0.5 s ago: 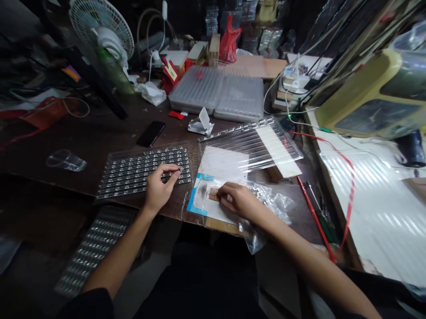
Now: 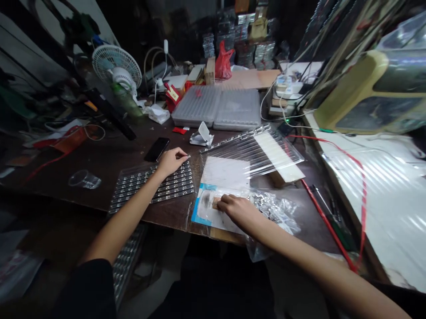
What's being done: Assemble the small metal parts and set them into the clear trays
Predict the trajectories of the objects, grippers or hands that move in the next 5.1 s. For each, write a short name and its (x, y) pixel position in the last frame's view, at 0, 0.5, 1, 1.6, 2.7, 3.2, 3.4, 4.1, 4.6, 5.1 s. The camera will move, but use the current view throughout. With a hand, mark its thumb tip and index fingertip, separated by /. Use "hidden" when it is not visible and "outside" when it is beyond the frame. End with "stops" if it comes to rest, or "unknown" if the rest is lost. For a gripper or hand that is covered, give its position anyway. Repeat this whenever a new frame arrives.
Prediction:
clear plastic bag of metal parts: (273, 215) (273, 215) (273, 215) (273, 215) (273, 215) (273, 215) (273, 215) (267, 223) (268, 222) (276, 216)
small shiny metal piece: hidden hidden (203, 150) (211, 189) (220, 205) (214, 201) (213, 194) (227, 202) (226, 203) (221, 196)
left hand: (187, 156)/(186, 157) (182, 159)/(182, 160) (203, 151)/(204, 149) (211, 188)/(214, 184) (220, 206)/(220, 206) (214, 202)/(214, 200) (214, 197)/(214, 195) (227, 203)/(226, 204) (226, 204)/(226, 206) (220, 198)/(220, 198)
right hand: (226, 208)/(220, 207) (258, 220)/(255, 216) (258, 221)/(256, 228) (225, 203)/(218, 204) (229, 202)/(222, 202) (223, 208)/(219, 208) (224, 208)/(220, 208) (269, 214)/(267, 209) (283, 221)/(286, 211) (284, 206)/(289, 201)

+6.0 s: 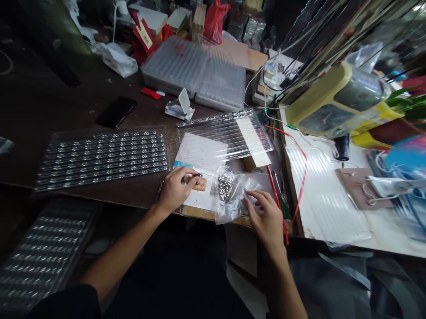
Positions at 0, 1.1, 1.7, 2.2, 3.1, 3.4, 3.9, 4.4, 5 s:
small shiny metal piece: (199, 175) (159, 131) hidden hidden hidden hidden hidden hidden hidden
small shiny metal piece: hidden hidden (182, 123) (188, 165) (197, 182) (196, 184) (187, 171) (204, 180) (203, 180)
left hand: (196, 177)/(196, 175) (161, 129)/(160, 131) (180, 123)/(180, 122) (186, 164)/(189, 162) (196, 183)/(194, 184) (197, 186)/(197, 184) (188, 173)/(188, 172) (202, 180)/(201, 180) (202, 182)/(201, 183)
right hand: (244, 199)/(243, 193) (233, 183)/(226, 184) (227, 179)/(216, 180) (201, 184)/(195, 185) (228, 188)/(224, 192) (214, 173)/(209, 173) (200, 185)/(193, 186) (223, 192)/(221, 192) (232, 190)/(228, 193)

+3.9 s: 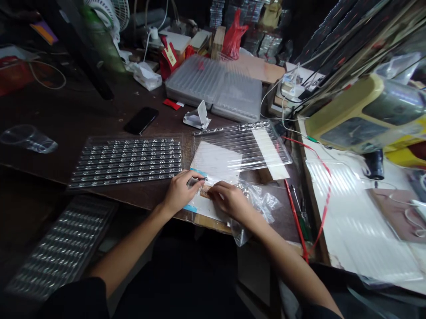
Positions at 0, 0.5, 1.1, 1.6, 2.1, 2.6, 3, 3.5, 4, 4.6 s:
small shiny metal piece: (202, 179) (218, 189) (217, 189) (196, 163) (179, 133) (177, 138) hidden hidden hidden hidden
small shiny metal piece: hidden hidden hidden hidden hidden hidden hidden (244, 124) (210, 173) (210, 191)
left hand: (203, 180)/(203, 180) (217, 189)/(215, 189) (216, 191)/(215, 193) (194, 165)/(193, 165) (179, 133)/(179, 133) (176, 137)/(175, 139) (218, 128)/(219, 128) (243, 126)/(242, 128) (208, 174)/(210, 173) (211, 192)/(212, 190)
right hand: (214, 194)/(206, 194) (237, 204)/(235, 203) (248, 203)/(243, 206) (218, 192)/(209, 193) (212, 199)/(208, 198) (236, 197)/(226, 195) (249, 205)/(240, 208) (245, 210)/(240, 207) (246, 208)/(242, 212) (222, 192)/(216, 193)

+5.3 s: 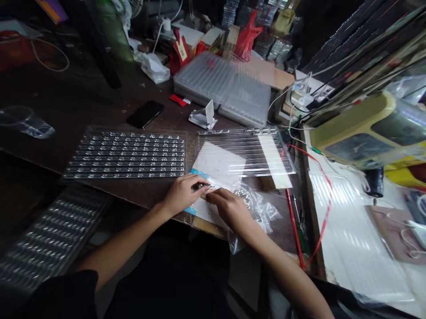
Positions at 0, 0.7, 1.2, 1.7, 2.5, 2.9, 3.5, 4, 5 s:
right hand: (214, 199)/(206, 196) (218, 194)/(214, 194) (216, 196)/(207, 192) (215, 191)/(207, 184) (214, 198)/(206, 197) (216, 199)/(209, 199) (218, 193)/(210, 183) (216, 191)/(213, 188) (216, 194)/(210, 194)

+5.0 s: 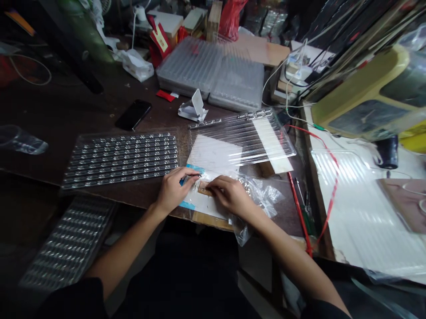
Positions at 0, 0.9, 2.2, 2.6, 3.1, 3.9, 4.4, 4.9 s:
small shiny metal piece: (198, 176) (216, 187) (165, 145) (176, 129) (168, 132) hidden hidden hidden
small shiny metal piece: hidden hidden hidden hidden hidden (204, 143) (208, 186) (208, 189)
left hand: (199, 178)/(200, 176) (217, 189)/(216, 187) (164, 145)/(164, 143) (175, 130)/(174, 130) (168, 131)/(167, 133) (201, 143)/(202, 141) (208, 188)/(208, 186) (208, 191)/(210, 188)
right hand: (212, 187)/(206, 188) (242, 205)/(238, 210) (208, 194)/(202, 194) (210, 193)/(201, 191) (239, 202)/(236, 198) (229, 186)/(220, 187) (219, 183)/(213, 184) (216, 186)/(209, 186)

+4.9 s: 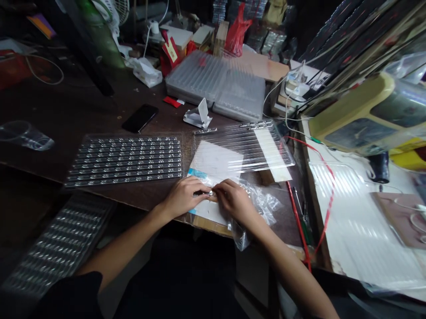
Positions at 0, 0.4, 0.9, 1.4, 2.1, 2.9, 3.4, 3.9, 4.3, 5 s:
small shiny metal piece: (210, 193) (202, 188) (219, 191) (216, 188) (196, 174) (180, 135) (178, 134) hidden hidden hidden
small shiny metal piece: hidden hidden hidden hidden hidden hidden hidden (201, 127) (202, 170) (213, 192)
left hand: (210, 195)/(212, 191) (201, 188)/(201, 187) (218, 192)/(217, 192) (217, 192)/(215, 193) (193, 175)/(194, 173) (179, 135)/(180, 135) (178, 134)/(179, 135) (198, 130)/(199, 131) (202, 168)/(203, 169) (211, 194)/(211, 193)
right hand: (218, 190)/(211, 190) (212, 196)/(206, 194) (241, 213)/(239, 209) (240, 215)/(238, 216) (215, 194)/(207, 196) (215, 196)/(206, 195) (247, 211)/(241, 206) (247, 207)/(241, 212) (217, 191)/(207, 191) (220, 191)/(214, 190)

